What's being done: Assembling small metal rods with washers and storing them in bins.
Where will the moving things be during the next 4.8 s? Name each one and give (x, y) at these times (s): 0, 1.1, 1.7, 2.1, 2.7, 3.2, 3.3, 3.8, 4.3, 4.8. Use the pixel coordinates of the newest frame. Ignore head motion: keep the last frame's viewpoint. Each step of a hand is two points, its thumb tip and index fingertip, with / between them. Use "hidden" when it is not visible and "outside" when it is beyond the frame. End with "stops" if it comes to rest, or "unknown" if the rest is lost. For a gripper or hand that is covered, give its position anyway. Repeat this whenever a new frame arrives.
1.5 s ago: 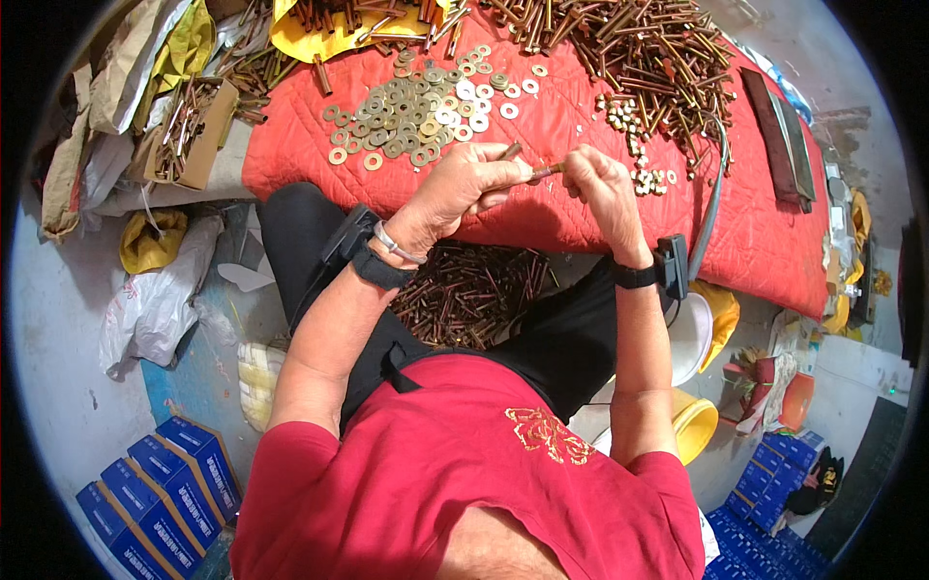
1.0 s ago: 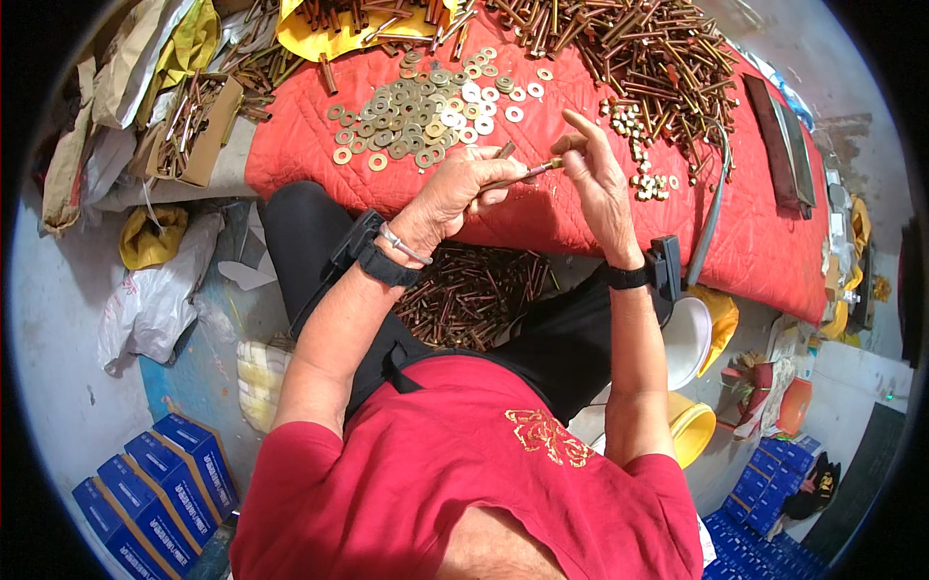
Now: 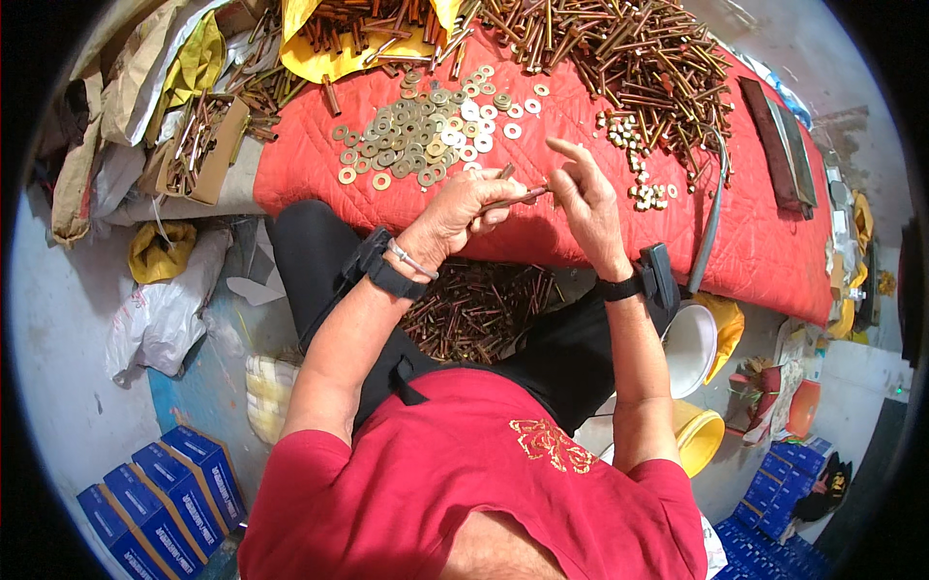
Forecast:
slotted metal sleeve: (505, 173) (494, 171) (487, 98) (531, 172) (453, 150) (475, 150) (482, 150) (485, 148) (500, 150) (535, 157)
long metal bolt: hidden hidden hidden (673, 128) (560, 161) (542, 178) (533, 180) (543, 174) (547, 180) (571, 202)
flat metal washer: hidden hidden hidden hidden (532, 171) (532, 174) (532, 176) (538, 171) (540, 172) (561, 184)
left hand: (518, 184)/(518, 192) (508, 182)/(500, 189) (488, 106)/(489, 94) (518, 176)/(538, 148) (450, 116)/(468, 135) (471, 141)/(475, 138) (473, 143)/(479, 139) (477, 146)/(482, 136) (491, 147)/(497, 139) (533, 148)/(527, 143)
right hand: (549, 178)/(554, 146) (540, 170)/(535, 149) (648, 129)/(655, 131) (667, 134)/(672, 132) (568, 170)/(565, 159) (552, 179)/(547, 174) (547, 172)/(544, 169) (549, 182)/(543, 168) (546, 182)/(543, 167) (601, 163)/(571, 153)

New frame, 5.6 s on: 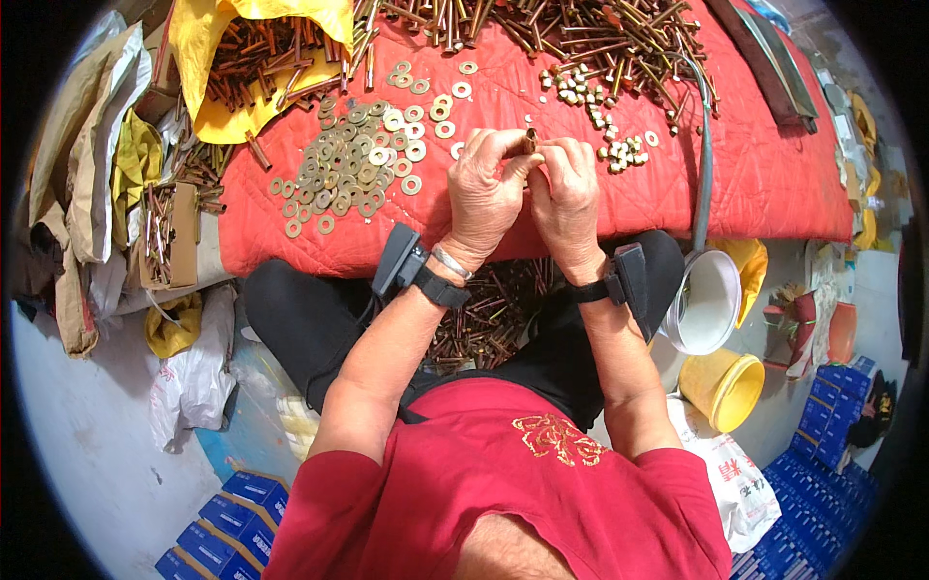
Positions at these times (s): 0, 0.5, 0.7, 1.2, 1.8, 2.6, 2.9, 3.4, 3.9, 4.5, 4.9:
slotted metal sleeve: (530, 144) (534, 144) (513, 139) (540, 162) (542, 163) (531, 148) (534, 123) (451, 161) (481, 106) (508, 212) (496, 239)
long metal bolt: (531, 161) hidden hidden hidden hidden hidden hidden (465, 179) (486, 162) (471, 255) hidden
four-pronged metal hand rake: (705, 145) (705, 145) (705, 145) (705, 145) (705, 145) (705, 145) (705, 145) (710, 127) (702, 125) (716, 243) (680, 317)
left hand: (532, 156)/(524, 138) (532, 152)/(529, 136) (523, 151)/(524, 139) (533, 171)/(529, 170) (537, 171)/(531, 173) (514, 156)/(514, 138) (516, 142)/(517, 130) (430, 115)/(455, 112) (464, 118)/(494, 120) (483, 224)/(509, 218) (465, 252)/(488, 239)
right hand: (530, 163)/(537, 156) (532, 163)/(537, 155) (537, 151)/(532, 114) (522, 159)/(515, 144) (528, 161)/(518, 149) (519, 151)/(504, 137) (512, 136)/(504, 121) (699, 144)/(706, 136) (686, 127)/(707, 105) (691, 220)/(711, 158) (634, 295)/(663, 237)

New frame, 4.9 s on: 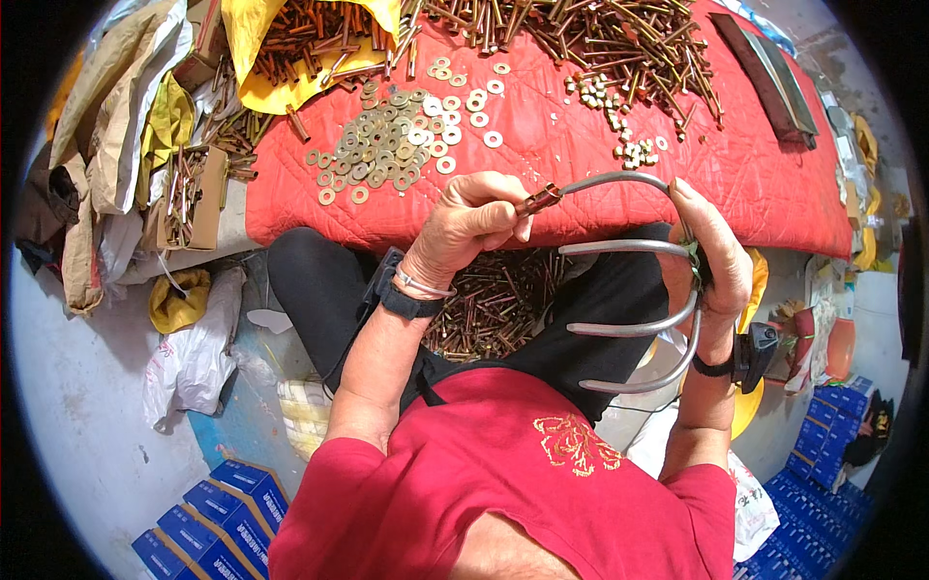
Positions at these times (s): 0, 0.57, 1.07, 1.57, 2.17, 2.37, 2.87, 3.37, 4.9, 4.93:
slotted metal sleeve: (533, 203) (543, 185) (535, 179) (484, 138) (532, 119) (529, 121) (523, 126) (528, 131) (531, 96) (537, 94)
four-pronged metal hand rake: (694, 264) (653, 249) (628, 247) (722, 165) (715, 153) stops
left hand: (506, 210)/(524, 204) (514, 190)/(528, 194) (512, 185)/(517, 198) (483, 148)/(504, 157) (529, 133)/(533, 125) (521, 141)/(525, 134) (516, 144)/(517, 136) (530, 139)/(531, 113) (535, 107)/(529, 107) (539, 107)/(534, 109)
right hand: (655, 245)/(677, 188) (626, 228)/(617, 156) (624, 223)/(597, 155) (698, 138)/(710, 94) (582, 132)/(587, 103) (515, 132)/(513, 115) (509, 132)/(501, 116) (524, 146)/(522, 127) (520, 152)/(521, 143) (521, 153)/(521, 146)

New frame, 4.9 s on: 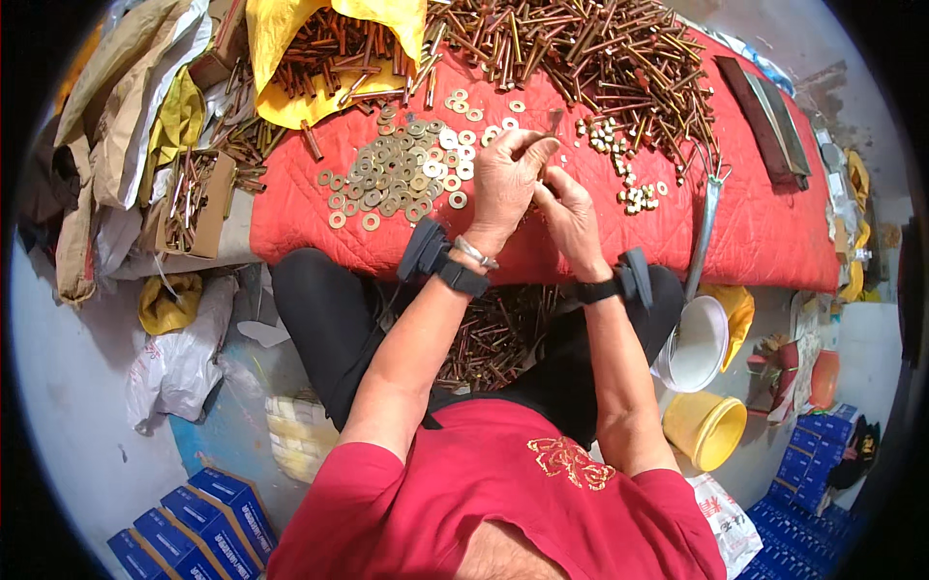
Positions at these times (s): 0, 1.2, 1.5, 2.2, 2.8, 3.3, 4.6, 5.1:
slotted metal sleeve: (550, 133) (560, 154) (571, 165) (573, 186) (576, 182) (570, 186) (571, 193) (573, 197)
long metal bolt: (541, 177) (542, 227) (536, 239) hidden hidden hidden hidden hidden
four-pronged metal hand rake: (713, 197) (721, 191) (740, 205) (694, 242) (698, 240) (673, 235) (677, 271) (674, 274)
left hand: (552, 146)/(546, 147) (536, 158)/(571, 151) (550, 175)/(572, 171) (560, 206)/(562, 190) (553, 198)/(563, 193) (549, 194)/(565, 192) (556, 214)/(567, 187) (564, 212)/(574, 195)
right hand: (530, 189)/(530, 182) (712, 201)/(728, 179) (731, 209)/(747, 176) (669, 234)/(675, 182) (679, 236)/(680, 188) (656, 240)/(649, 198) (654, 253)/(661, 202) (660, 255)/(661, 212)

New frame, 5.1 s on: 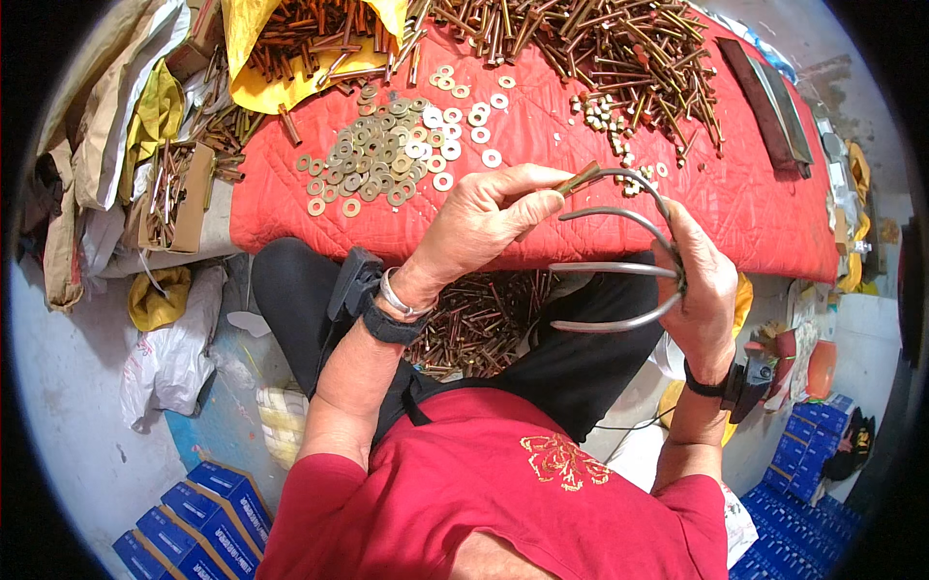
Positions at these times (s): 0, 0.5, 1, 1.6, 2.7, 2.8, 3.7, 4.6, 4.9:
slotted metal sleeve: (569, 184) (532, 134) (532, 126) (531, 164) (543, 158) (537, 157) (520, 172) (526, 156) (514, 154)
four-pronged metal hand rake: (678, 271) (750, 194) (715, 200) stops
left hand: (558, 200)/(570, 182) (527, 147)/(546, 145) (529, 143)/(534, 143) (521, 180)/(521, 176) (499, 174)/(492, 146) (521, 168)/(515, 133) (529, 177)/(531, 158) (530, 166)/(532, 150) (518, 159)/(523, 147)
right hand: (663, 249)/(667, 202) (738, 171)/(760, 155) (583, 158)/(594, 127) (511, 166)/(502, 151) (523, 162)/(513, 158) (522, 166)/(515, 160) (507, 185)/(510, 164) (509, 176)/(511, 164) (503, 174)/(506, 168)

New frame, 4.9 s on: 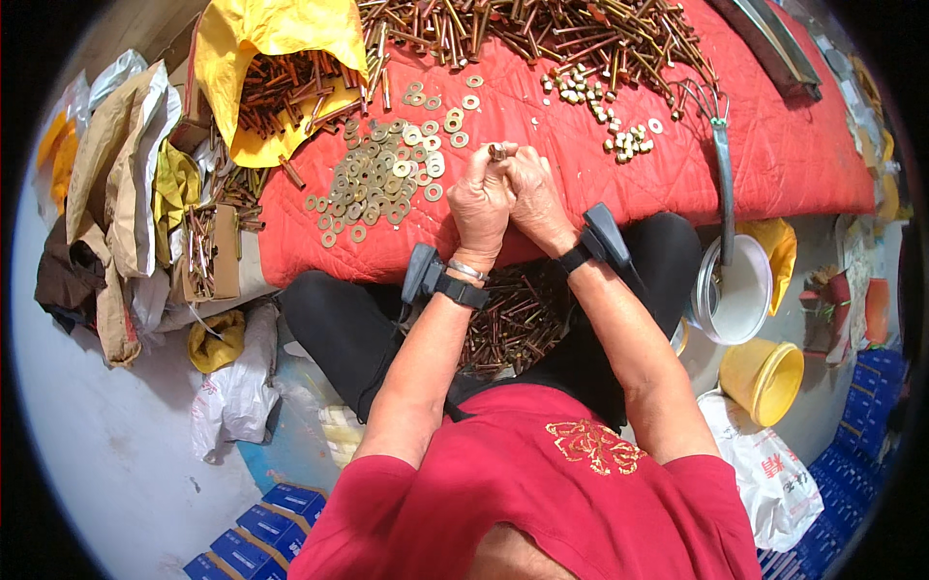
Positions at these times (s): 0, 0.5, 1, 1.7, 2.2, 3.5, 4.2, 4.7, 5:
slotted metal sleeve: (498, 152) (493, 149) (491, 193) (483, 194) (441, 190) (483, 234) (494, 225) (501, 230) (509, 234)
long metal bolt: hidden hidden (498, 214) (490, 233) (449, 224) (459, 263) hidden hidden hidden
small brass cone nut: hidden hidden hidden hidden hidden (516, 199) (517, 203) (524, 215) (536, 218)
left hand: (501, 156)/(502, 143) (500, 155)/(497, 147) (493, 185)/(503, 184) (462, 180)/(498, 179) (421, 181)/(439, 175) (470, 229)/(474, 235) (480, 222)/(486, 226) (490, 233)/(499, 236) (492, 239)/(499, 241)
right hand: (494, 174)/(497, 167) (494, 183)/(491, 175) (485, 230)/(494, 235) (478, 222)/(472, 240) (535, 174)/(535, 166) (521, 210)/(509, 184) (521, 209)/(507, 199) (525, 214)/(526, 211) (525, 205)/(537, 224)

